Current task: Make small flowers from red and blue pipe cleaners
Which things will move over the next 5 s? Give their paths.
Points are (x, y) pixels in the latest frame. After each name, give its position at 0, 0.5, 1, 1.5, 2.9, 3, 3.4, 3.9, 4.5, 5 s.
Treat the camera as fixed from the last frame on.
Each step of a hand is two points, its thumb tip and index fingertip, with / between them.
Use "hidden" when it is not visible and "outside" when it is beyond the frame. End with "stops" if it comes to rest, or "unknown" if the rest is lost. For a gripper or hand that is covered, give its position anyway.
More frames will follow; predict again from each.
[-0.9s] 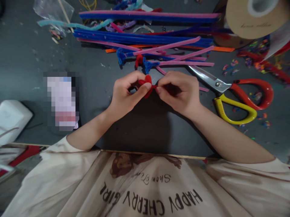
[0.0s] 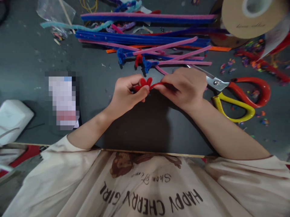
red pipe cleaner flower: (145, 86) (150, 89) (152, 90) (150, 83) (149, 88) (150, 88) (152, 90) (149, 87) (151, 87) (150, 90)
left hand: (152, 86)/(143, 97) (155, 91)/(151, 99) (159, 92)/(152, 103) (152, 82)/(148, 90) (152, 84)/(147, 93) (152, 85)/(148, 94) (155, 88)/(151, 95) (152, 81)/(144, 92) (153, 87)/(149, 96) (149, 92)/(146, 101)
right hand: (153, 87)/(157, 85) (157, 85)/(156, 83) (159, 86)/(157, 86) (163, 76)/(159, 79) (158, 82)/(154, 83) (158, 82)/(154, 83) (157, 84)/(153, 84) (157, 82)/(154, 81) (155, 84)/(154, 86) (149, 93)/(154, 93)

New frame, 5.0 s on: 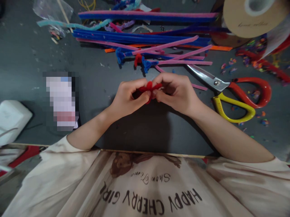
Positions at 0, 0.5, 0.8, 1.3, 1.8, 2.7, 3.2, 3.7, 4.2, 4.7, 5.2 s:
red pipe cleaner flower: (150, 90) (147, 96) (146, 88) (149, 89) (147, 94) (146, 85) (151, 84) (156, 82) (153, 82) (145, 78) (145, 80)
left hand: (149, 92)/(145, 101) (153, 94)/(143, 105) (146, 87)/(142, 98) (149, 92)/(145, 99) (152, 97)/(139, 102) (148, 84)/(142, 95) (147, 90)/(140, 98) (149, 87)/(149, 92) (141, 76)/(149, 75) (148, 77)/(147, 80) (150, 80)/(145, 85)
right hand: (148, 93)/(153, 94) (156, 100)/(147, 104) (149, 90)/(150, 90) (148, 90)/(152, 93) (153, 100)/(147, 102) (156, 85)/(152, 90) (150, 81)/(155, 86) (155, 79)/(161, 87) (154, 78)/(159, 82) (155, 77)/(159, 84) (151, 89)/(150, 93)

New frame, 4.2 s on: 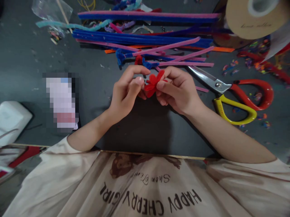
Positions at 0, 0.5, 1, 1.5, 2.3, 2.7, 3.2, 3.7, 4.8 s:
red pipe cleaner flower: (154, 84) (146, 80) (145, 82) (148, 85) (157, 84) (151, 90) (154, 89) (158, 83) (155, 91)
left hand: (142, 78)/(150, 77) (148, 79)/(148, 82) (150, 82)/(145, 87) (151, 84)/(147, 90) (150, 85)/(146, 96) (147, 82)/(142, 92) (150, 83)/(141, 95) (154, 92)/(148, 98) (154, 93)/(158, 91)
right hand: (154, 81)/(159, 84) (156, 79)/(159, 86) (152, 91)/(151, 94) (155, 83)/(159, 89) (155, 82)/(162, 91) (148, 95)/(156, 98) (151, 89)/(159, 96) (156, 82)/(162, 92) (155, 82)/(145, 79)

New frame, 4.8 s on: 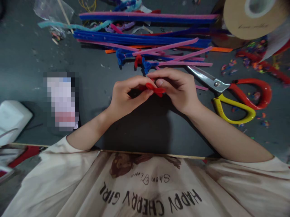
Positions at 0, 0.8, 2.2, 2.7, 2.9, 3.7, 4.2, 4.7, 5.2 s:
red pipe cleaner flower: (155, 90) (152, 89) (150, 82) (148, 80) (148, 80) (153, 72) (158, 80) (160, 79) (155, 84)
left hand: (154, 92)/(157, 90) (154, 90)/(152, 90) (151, 81)/(153, 80) (152, 81)/(149, 80) (151, 79)/(148, 82) (144, 77)/(143, 71) (149, 83)/(149, 92) (152, 90)/(152, 95) (147, 85)/(146, 92)
right hand: (155, 81)/(145, 78) (151, 83)/(150, 87) (160, 76)/(156, 81) (158, 80)/(155, 84) (156, 81)/(155, 84) (163, 73)/(163, 78) (156, 80)/(159, 90) (158, 78)/(160, 91) (153, 85)/(156, 95)

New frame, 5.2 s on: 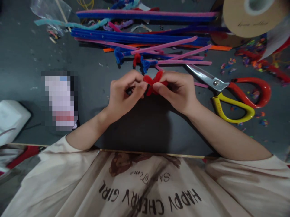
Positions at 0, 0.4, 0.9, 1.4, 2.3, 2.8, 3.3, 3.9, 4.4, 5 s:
red pipe cleaner flower: (153, 83) (152, 86) (154, 86) (151, 81) (152, 90) (155, 93) (142, 76) (146, 79) (148, 82) (143, 77)
left hand: (145, 84)/(144, 91) (147, 83)/(140, 95) (147, 89)/(140, 99) (142, 79)/(138, 92) (154, 91)/(156, 92) (158, 95)/(157, 96) (141, 77)/(148, 70) (146, 80)/(147, 80) (150, 82)/(146, 84) (145, 79)/(143, 77)
right hand: (152, 84)/(154, 94) (151, 86)/(153, 96) (152, 85)/(153, 95) (160, 74)/(158, 85) (148, 89)/(146, 88) (149, 88)/(147, 90) (152, 83)/(153, 83) (158, 75)/(159, 83) (156, 78)/(158, 86) (158, 77)/(158, 85)

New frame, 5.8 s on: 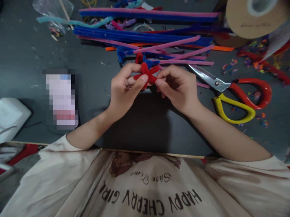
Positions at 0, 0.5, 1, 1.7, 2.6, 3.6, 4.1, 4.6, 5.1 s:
red pipe cleaner flower: (146, 75) (147, 80) (146, 82) (149, 81) (148, 81) (148, 83) (147, 81) (150, 87) (150, 86)
left hand: (149, 76)/(145, 74) (149, 77)/(143, 81) (150, 77)/(143, 83) (153, 83)/(151, 79) (149, 79)/(146, 85) (152, 81)/(151, 86) (153, 80)/(151, 83) (158, 87)/(154, 92) (158, 87)/(152, 93)
right hand: (155, 78)/(157, 86) (158, 78)/(158, 85) (159, 88)/(151, 92) (156, 78)/(158, 84) (155, 82)/(157, 86) (156, 80)/(159, 85) (153, 83)/(158, 87) (156, 81)/(157, 85) (159, 80)/(155, 83)

